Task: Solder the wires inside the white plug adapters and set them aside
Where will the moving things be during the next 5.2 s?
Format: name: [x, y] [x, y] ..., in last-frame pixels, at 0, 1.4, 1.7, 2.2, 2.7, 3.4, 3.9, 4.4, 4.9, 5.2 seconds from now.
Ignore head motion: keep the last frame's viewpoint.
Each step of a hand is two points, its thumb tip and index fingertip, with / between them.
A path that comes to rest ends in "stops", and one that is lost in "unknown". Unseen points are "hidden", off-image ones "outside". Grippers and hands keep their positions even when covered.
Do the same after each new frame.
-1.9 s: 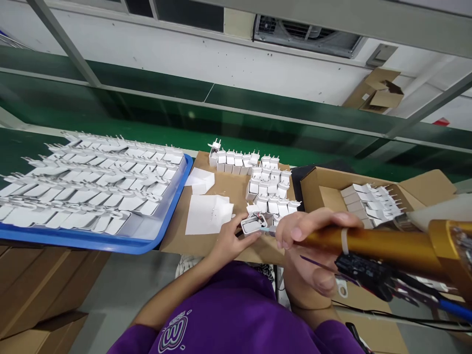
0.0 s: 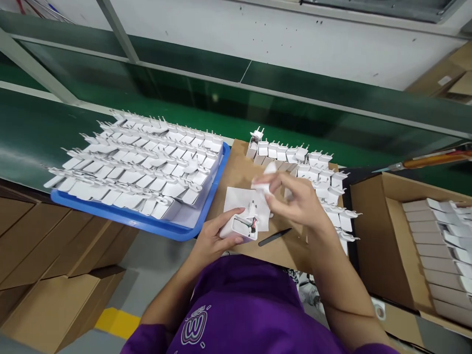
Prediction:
white plug adapter: [240, 227] [280, 242] [282, 242] [241, 243] [235, 242] [241, 241] [268, 243] [271, 245] [263, 235] [252, 229]
crumpled white tissue: [265, 183] [295, 234] [304, 234] [290, 235] [273, 216] [280, 231] [293, 248] [312, 262] [320, 210] [254, 165]
left hand: [244, 237]/[243, 212] [291, 254]/[289, 234] [293, 253]/[288, 233] [248, 249]/[247, 234] [240, 247]/[240, 234] [245, 245]/[246, 230] [267, 259]/[269, 230] [271, 262]/[275, 234] [263, 246]/[262, 223] [252, 235]/[249, 218]
right hand: [264, 194]/[268, 197] [299, 235]/[293, 235] [306, 229]/[302, 229] [291, 225]/[288, 224] [277, 215]/[272, 212] [284, 218]/[279, 217] [292, 234]/[286, 232] [313, 253]/[315, 243] [326, 209]/[330, 200] [260, 160]/[253, 153]

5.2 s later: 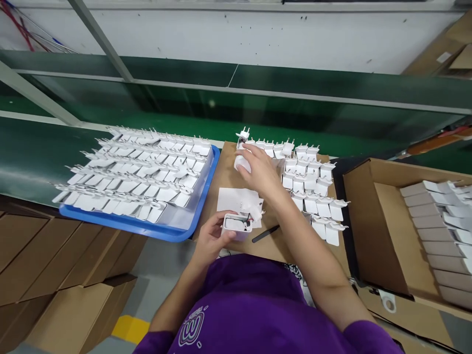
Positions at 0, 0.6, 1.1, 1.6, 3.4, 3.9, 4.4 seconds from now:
gold dispensing gun: [435, 144] [435, 144] [435, 144] [435, 144] outside outside [398, 180]
white plug adapter: [237, 225] [240, 225] [244, 237] [243, 240] hidden hidden hidden
white plug adapter: [294, 203] [294, 203] [294, 203] [294, 203] [294, 203] [264, 220] [231, 239]
left hand: [236, 230]/[235, 215] [238, 231]/[238, 213] [237, 229]/[246, 217] [237, 233]/[243, 214] [289, 217]/[287, 194] [297, 216]/[287, 190] [226, 252]/[232, 228]
right hand: [242, 159]/[234, 153] [250, 213]/[250, 204] [254, 236]/[250, 228] [259, 248]/[253, 241] [402, 139]/[466, 120] unknown

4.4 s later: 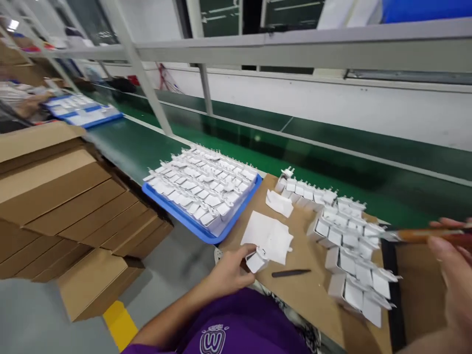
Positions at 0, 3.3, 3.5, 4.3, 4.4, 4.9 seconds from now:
gold dispensing gun: [435, 236] hidden hidden outside outside outside
white plug adapter: [257, 261] [318, 265] [295, 254] [287, 259] stops
left hand: [248, 270]/[259, 250] [328, 281]/[321, 259] [304, 264]/[300, 246] [295, 272]/[293, 249] [294, 272]/[293, 250] [294, 267]/[291, 255]

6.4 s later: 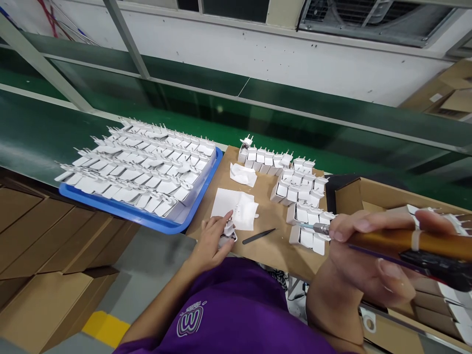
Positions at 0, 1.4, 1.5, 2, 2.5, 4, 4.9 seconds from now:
gold dispensing gun: [420, 246] [388, 245] [387, 242] [418, 236] outside [453, 250] outside
white plug adapter: [228, 231] [204, 228] [182, 216] hidden hidden hidden hidden
white plug adapter: [243, 152] [243, 152] [243, 152] [243, 152] [243, 152] [237, 235] [254, 227]
left hand: [229, 236]/[233, 213] [214, 230]/[208, 217] [195, 217]/[183, 207] [188, 208]/[158, 190] [252, 192]/[250, 166] [236, 244]/[231, 231] [255, 233]/[251, 227]
right hand: [378, 250]/[436, 213] [372, 249]/[431, 217] [372, 247]/[434, 215] [377, 245]/[432, 211] [390, 257]/[438, 219] [389, 252]/[439, 216] [357, 298]/[439, 246]

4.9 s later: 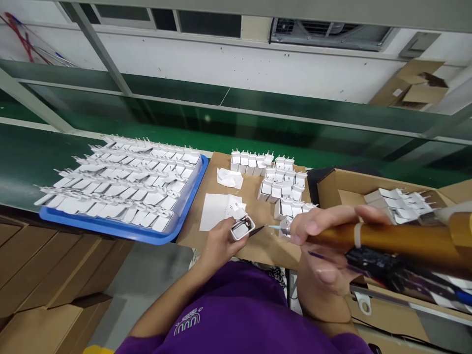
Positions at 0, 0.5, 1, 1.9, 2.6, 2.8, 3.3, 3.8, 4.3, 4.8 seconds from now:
gold dispensing gun: [398, 244] [407, 245] [416, 247] [413, 242] [398, 245] [378, 240] [367, 226] [369, 226] [361, 222] [359, 221]
white plug adapter: [242, 227] [256, 228] [255, 227] [268, 228] [246, 221] [232, 225] [229, 232] [233, 231] [224, 240] [224, 235]
left hand: [244, 232]/[240, 227] [253, 235]/[257, 220] [257, 233]/[257, 222] [281, 235]/[275, 216] [254, 227]/[250, 215] [241, 227]/[240, 216] [238, 233]/[239, 222] [241, 237]/[241, 221] [229, 246]/[229, 236] [230, 233]/[230, 225]

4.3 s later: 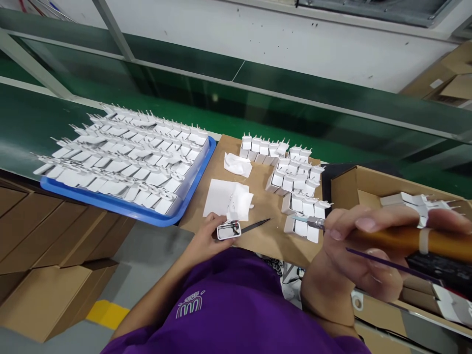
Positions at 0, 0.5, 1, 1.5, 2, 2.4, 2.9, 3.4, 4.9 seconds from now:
gold dispensing gun: [428, 244] [425, 242] [432, 243] [439, 242] [441, 240] [463, 247] outside outside outside
white plug adapter: [229, 229] [227, 224] [232, 226] [232, 230] [236, 227] [235, 229] [220, 159] [229, 133] [231, 137]
white plug adapter: [245, 148] [245, 148] [245, 148] [245, 148] [245, 148] [245, 148] [245, 148] [245, 148] [229, 227]
left hand: [233, 235]/[233, 225] [235, 222]/[235, 214] [232, 230]/[237, 209] [237, 231]/[240, 218] [235, 230]/[238, 212] [231, 229]/[235, 221] [220, 165]/[217, 161] [227, 139]/[226, 136] [222, 229]/[220, 218]
right hand: [362, 241]/[449, 216] [362, 240]/[447, 214] [363, 241]/[452, 216] [366, 240]/[450, 214] [367, 239]/[449, 211] [367, 239]/[451, 211] [381, 246]/[447, 213] [388, 249]/[454, 218] [386, 253]/[464, 219]

